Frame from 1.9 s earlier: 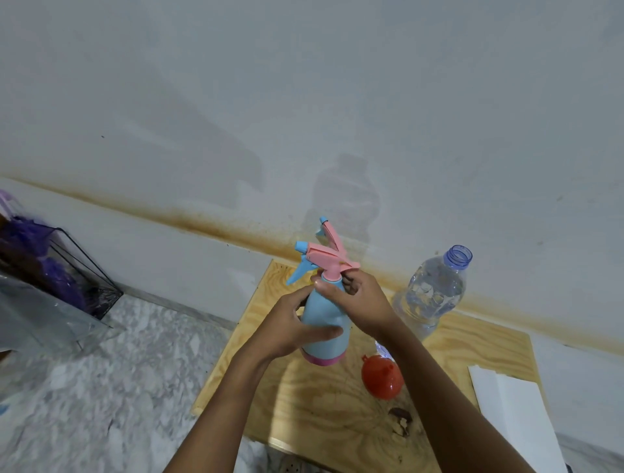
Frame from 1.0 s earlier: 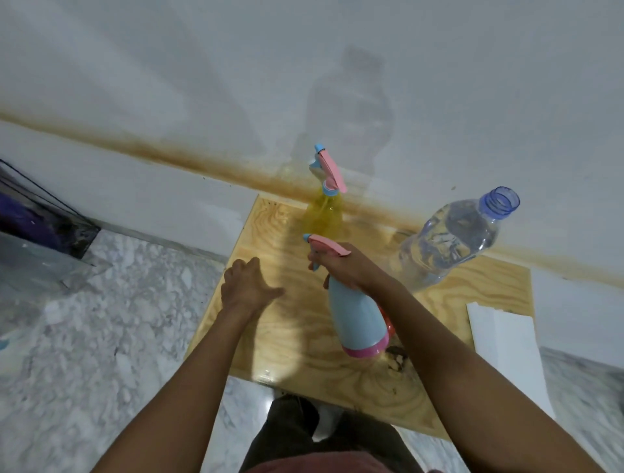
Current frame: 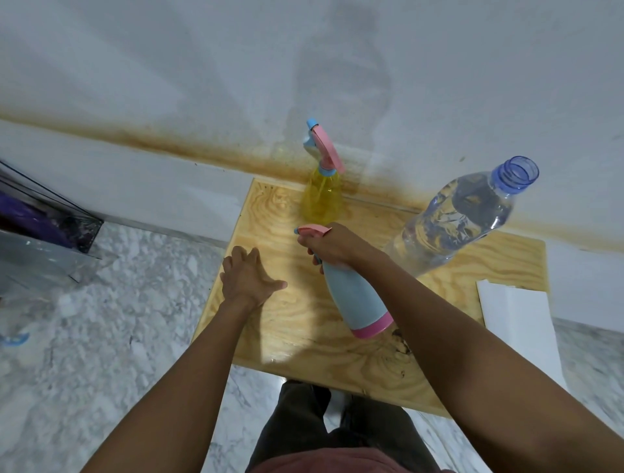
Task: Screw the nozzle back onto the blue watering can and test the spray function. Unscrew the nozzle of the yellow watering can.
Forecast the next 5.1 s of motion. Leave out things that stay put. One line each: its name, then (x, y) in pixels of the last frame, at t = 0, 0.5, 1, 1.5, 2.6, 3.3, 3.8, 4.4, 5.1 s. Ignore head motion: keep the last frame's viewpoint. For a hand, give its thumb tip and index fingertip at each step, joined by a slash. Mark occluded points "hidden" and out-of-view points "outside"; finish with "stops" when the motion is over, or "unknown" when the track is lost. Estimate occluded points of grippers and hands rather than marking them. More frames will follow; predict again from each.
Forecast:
blue spray bottle: (352, 291) (350, 289) (351, 292) (349, 290) (352, 287) (356, 293) (313, 262) (265, 173) (272, 177)
yellow spray bottle body: (322, 197) (322, 197) (322, 197) (322, 197) (322, 197) (322, 197) (322, 197) (317, 191) (312, 188)
left hand: (288, 283)/(255, 251) (288, 282)/(255, 251) (288, 282)/(255, 253) (288, 282)/(254, 250) (288, 282)/(255, 249) (287, 283)/(255, 250) (331, 282)/(304, 236) (279, 179)/(263, 156) (292, 189)/(257, 160)
right hand: (296, 239)/(301, 247) (292, 237)/(301, 250) (296, 239)/(308, 252) (299, 253)/(303, 258) (300, 253)/(311, 252) (298, 251)/(312, 252) (282, 223)/(279, 217) (319, 167)/(342, 152) (329, 156)/(331, 149)

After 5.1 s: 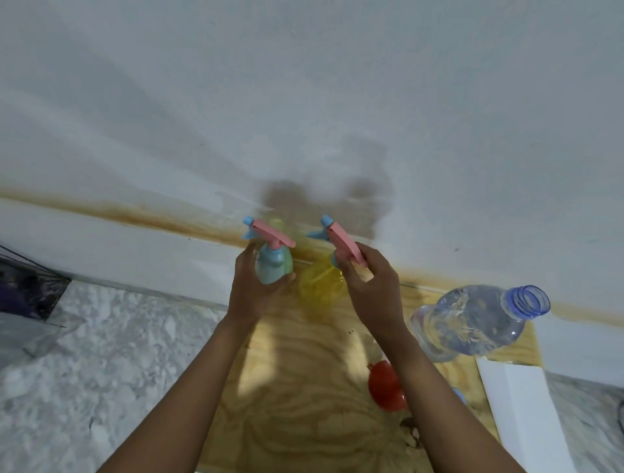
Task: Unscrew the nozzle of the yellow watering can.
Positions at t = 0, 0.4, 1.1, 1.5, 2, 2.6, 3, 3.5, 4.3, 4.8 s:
yellow spray bottle body: (321, 284) (319, 311) (341, 366) (349, 383) (350, 391) (355, 376) (348, 357) (330, 354) (332, 369) (334, 371)
pink spray nozzle with blue collar and tube: (340, 240) (342, 261) (386, 300) (375, 306) (393, 316) (397, 299) (401, 318) (513, 292) (360, 333) (352, 339)
left hand: (295, 275)/(258, 243) (351, 332)/(313, 281) (372, 359)/(341, 303) (378, 377)/(358, 320) (378, 368)/(361, 315) (378, 358)/(365, 317) (375, 359)/(351, 304) (347, 364)/(329, 331) (352, 380)/(330, 340) (349, 378)/(332, 350)
right hand: (338, 255)/(340, 248) (339, 272)/(339, 266) (356, 306)/(364, 298) (374, 304)/(348, 290) (350, 314)/(350, 293) (364, 293)/(357, 270) (368, 294)/(369, 280) (453, 265)/(454, 250) (358, 318)/(357, 315) (350, 326)/(355, 317)

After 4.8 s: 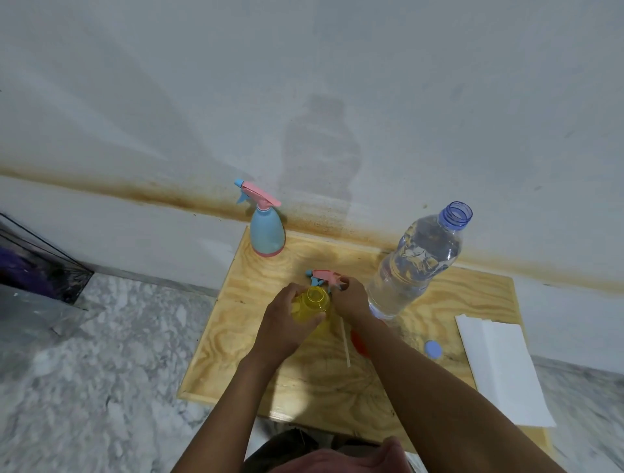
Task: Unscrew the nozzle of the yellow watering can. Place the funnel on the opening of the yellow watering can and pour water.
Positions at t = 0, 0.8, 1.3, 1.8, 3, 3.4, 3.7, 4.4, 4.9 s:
pink spray nozzle with blue collar and tube: (327, 279) (342, 287) stops
red plastic funnel: (359, 342) (380, 344) (384, 346) (374, 323) (335, 296) (333, 296) (338, 297) (343, 295) (346, 290)
left hand: (325, 314)/(311, 292) (329, 317)/(314, 299) (334, 317)/(312, 284) (330, 293)/(337, 276) (296, 269)/(301, 272) (295, 274)/(296, 271) (296, 275)/(297, 265) (296, 276)/(299, 268) (299, 274)/(303, 265)
right hand: (334, 283)/(340, 278) (370, 338)/(382, 324) (381, 327)/(384, 318) (359, 270)/(349, 281) (344, 269)/(333, 273) (369, 274)/(364, 267) (434, 285)/(455, 272) (409, 255)/(436, 223) (413, 250)/(434, 217)

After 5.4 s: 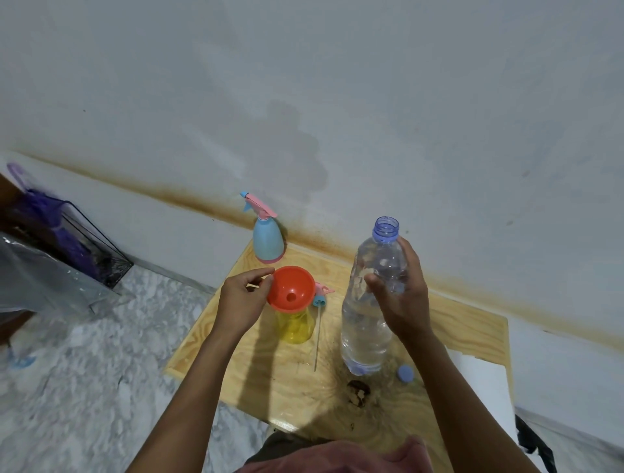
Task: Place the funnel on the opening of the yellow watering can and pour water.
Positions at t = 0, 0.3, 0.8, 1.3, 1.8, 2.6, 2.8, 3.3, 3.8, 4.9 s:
large clear plastic water bottle: (372, 299) (363, 330) (359, 366) (363, 377) (365, 382) (367, 384) (368, 384) (366, 384) (366, 383) (361, 372)
right hand: (368, 272)/(392, 236) (350, 289)/(362, 248) (333, 309)/(338, 271) (325, 313)/(324, 286) (326, 316)/(320, 293) (325, 318)/(319, 297) (323, 318)/(318, 295) (322, 317)/(316, 294) (321, 317)/(316, 294) (321, 314)/(320, 284)

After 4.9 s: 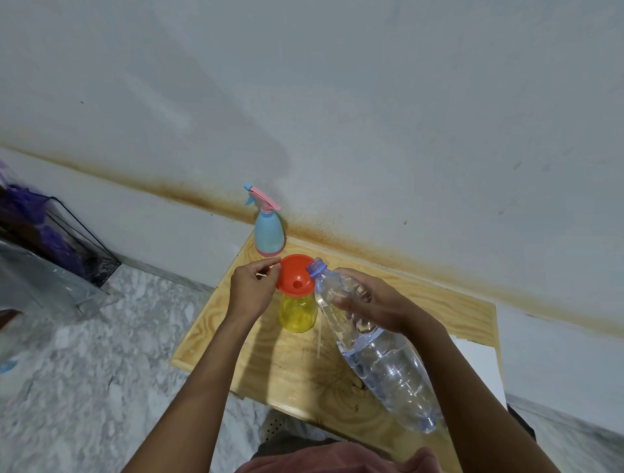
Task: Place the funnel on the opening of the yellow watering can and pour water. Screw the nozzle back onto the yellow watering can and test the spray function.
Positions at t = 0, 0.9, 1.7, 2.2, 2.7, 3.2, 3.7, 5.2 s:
pink spray nozzle with blue collar and tube: hidden (323, 281) (323, 281) (323, 281) (323, 281) (323, 281) (323, 281) (313, 269)
red plastic funnel: (296, 275) (299, 275) (299, 276) (297, 277) (318, 274) (346, 313) (353, 331) (353, 331)
large clear plastic water bottle: (373, 349) (378, 259) (388, 252) stops
left hand: (277, 264)/(281, 258) (279, 263)/(282, 256) (279, 265)/(282, 260) (277, 268)/(281, 260) (277, 268)/(282, 257) (307, 298)/(303, 282) (306, 298)/(303, 283) (306, 315)/(296, 285)
right hand: (333, 297)/(329, 270) (374, 232)/(403, 208) (354, 261)/(367, 245) (318, 270)/(314, 269) (341, 267)/(338, 262) (360, 335)/(363, 329) (371, 337)/(371, 334) (314, 284)/(314, 289)

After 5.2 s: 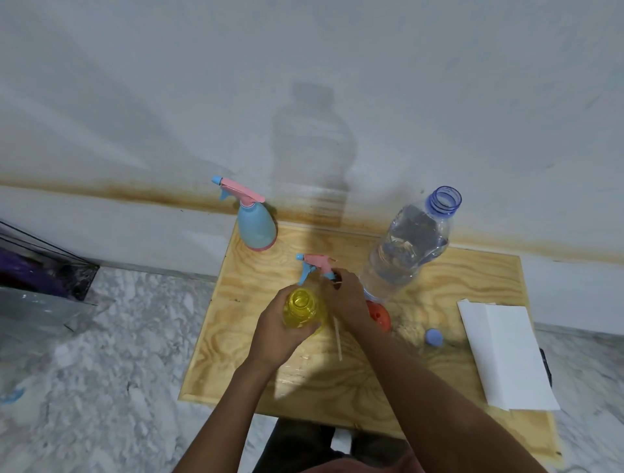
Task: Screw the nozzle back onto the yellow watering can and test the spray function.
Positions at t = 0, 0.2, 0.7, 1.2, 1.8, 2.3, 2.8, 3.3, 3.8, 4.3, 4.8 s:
yellow spray bottle body: (303, 309) (299, 308) (310, 301) (322, 311) (341, 309) (355, 303) (360, 300) (370, 303) (366, 298) (371, 296) (374, 298)
pink spray nozzle with blue collar and tube: (318, 264) (320, 252) (365, 184) (400, 211) (373, 246) (387, 225) (402, 216) (421, 221) (413, 222) (395, 220) (389, 202)
left hand: (322, 325)/(303, 289) (318, 322)/(296, 291) (336, 311)/(305, 273) (351, 320)/(319, 278) (377, 311)/(336, 259) (391, 301)/(350, 247) (392, 292)/(364, 239) (406, 298)/(374, 241) (397, 287)/(374, 242) (402, 281)/(372, 242) (405, 283)/(388, 243)
right hand: (321, 278)/(322, 281) (326, 265)/(330, 256) (362, 214)/(362, 186) (378, 231)/(384, 201) (356, 267)/(359, 246) (370, 254)/(360, 236) (362, 255)/(377, 234) (381, 245)/(368, 236) (377, 248)/(372, 224) (378, 242)/(371, 207) (379, 235)/(377, 219)

